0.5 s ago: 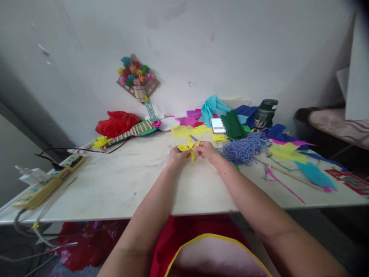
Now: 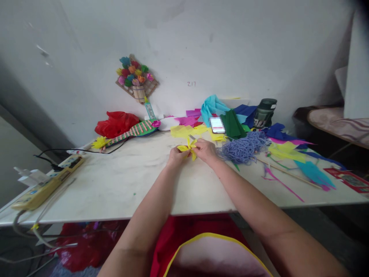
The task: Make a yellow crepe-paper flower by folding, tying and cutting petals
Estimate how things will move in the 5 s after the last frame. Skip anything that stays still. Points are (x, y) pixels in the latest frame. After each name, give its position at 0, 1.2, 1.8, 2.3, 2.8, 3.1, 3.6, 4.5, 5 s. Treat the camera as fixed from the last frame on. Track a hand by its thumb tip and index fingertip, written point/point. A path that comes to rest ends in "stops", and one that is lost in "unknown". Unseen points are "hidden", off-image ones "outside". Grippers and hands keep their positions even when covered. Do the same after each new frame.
yellow crepe-paper flower: (188, 148) (188, 149) (185, 148) (180, 147) (185, 147) (186, 148) (186, 149) (188, 150) (190, 150)
left hand: (191, 151)/(189, 148) (189, 152)/(190, 148) (187, 151)/(187, 147) (183, 149)/(181, 145) (185, 149)/(184, 146) (186, 150)/(184, 145) (187, 150)/(185, 147) (189, 150)/(187, 146) (190, 153)/(191, 148)
right hand: (193, 147)/(194, 151) (193, 148)/(191, 147) (192, 148)/(188, 147) (190, 155)/(182, 146) (192, 147)/(187, 141) (192, 146)/(189, 144) (192, 147)/(189, 145) (198, 142)/(194, 140) (195, 142)/(193, 141)

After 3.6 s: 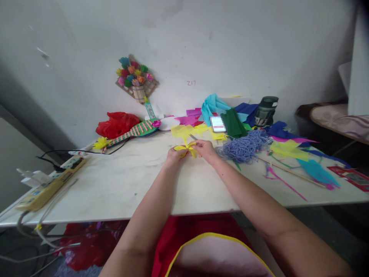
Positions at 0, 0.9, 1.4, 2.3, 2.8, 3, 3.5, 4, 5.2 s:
left hand: (188, 150)/(186, 147) (189, 150)/(188, 146) (191, 152)/(191, 147) stops
right hand: (193, 146)/(189, 144) (199, 141)/(195, 140) (196, 142)/(194, 140) (195, 144)/(194, 139) (195, 145)/(194, 139) (195, 145)/(194, 139) (195, 145)/(194, 140) (196, 144)/(197, 140) (195, 144)/(195, 147)

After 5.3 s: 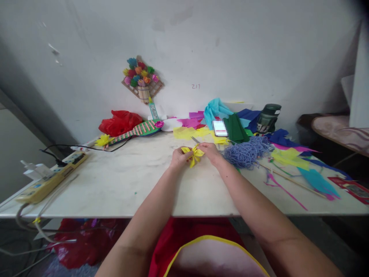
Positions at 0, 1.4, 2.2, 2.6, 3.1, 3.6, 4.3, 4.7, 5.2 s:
left hand: (194, 152)/(193, 151) (191, 152)/(191, 153) (190, 152)/(191, 154) (190, 152)/(191, 153) (192, 151)/(190, 155) (190, 151)/(189, 153) (192, 152)/(190, 155) (191, 153)/(190, 155) (187, 146)/(189, 147)
right hand: (197, 147)/(197, 149) (196, 148)/(197, 150) (196, 148)/(196, 150) (196, 149)/(197, 152) (195, 148)/(196, 150) (192, 151)/(193, 153) (196, 153)/(194, 153) (194, 153)/(194, 155) (194, 148)/(194, 150)

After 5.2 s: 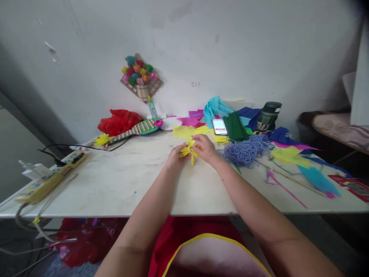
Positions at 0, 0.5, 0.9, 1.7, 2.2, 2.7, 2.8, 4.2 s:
yellow crepe-paper flower: (189, 151) (190, 148) (191, 149) (192, 150) (193, 152) (189, 151) (189, 151) (192, 144)
left hand: (186, 145)/(189, 146) (192, 150)/(190, 149) (193, 151)/(191, 151) (193, 151)/(190, 152) (194, 152)/(192, 153) (192, 151)/(190, 151) (192, 151)/(189, 151) (196, 144)/(195, 142)
right hand: (193, 147)/(193, 149) (195, 145)/(196, 147) (195, 147)/(196, 149) (197, 148)/(193, 146) (196, 150)/(192, 147) (194, 148)/(192, 150) (194, 149)/(191, 151) (199, 142)/(197, 143)

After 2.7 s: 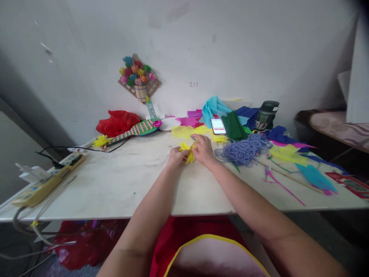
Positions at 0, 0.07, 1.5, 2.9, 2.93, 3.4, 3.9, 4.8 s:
yellow crepe-paper flower: (188, 152) (188, 151) (191, 144) (196, 142) (196, 142) (196, 142) (194, 141) (191, 149)
left hand: (191, 151)/(189, 151) (191, 151)/(188, 151) (195, 144)/(194, 143) (196, 141)/(196, 144) (196, 141)/(196, 144) (195, 141)/(196, 144) (195, 141)/(195, 143) (191, 149)/(192, 149)
right hand: (193, 149)/(191, 150) (192, 149)/(190, 151) (198, 142)/(196, 143) (212, 130)/(222, 123) (212, 130)/(222, 123) (214, 130)/(222, 120) (212, 125)/(215, 124) (198, 139)/(199, 142)

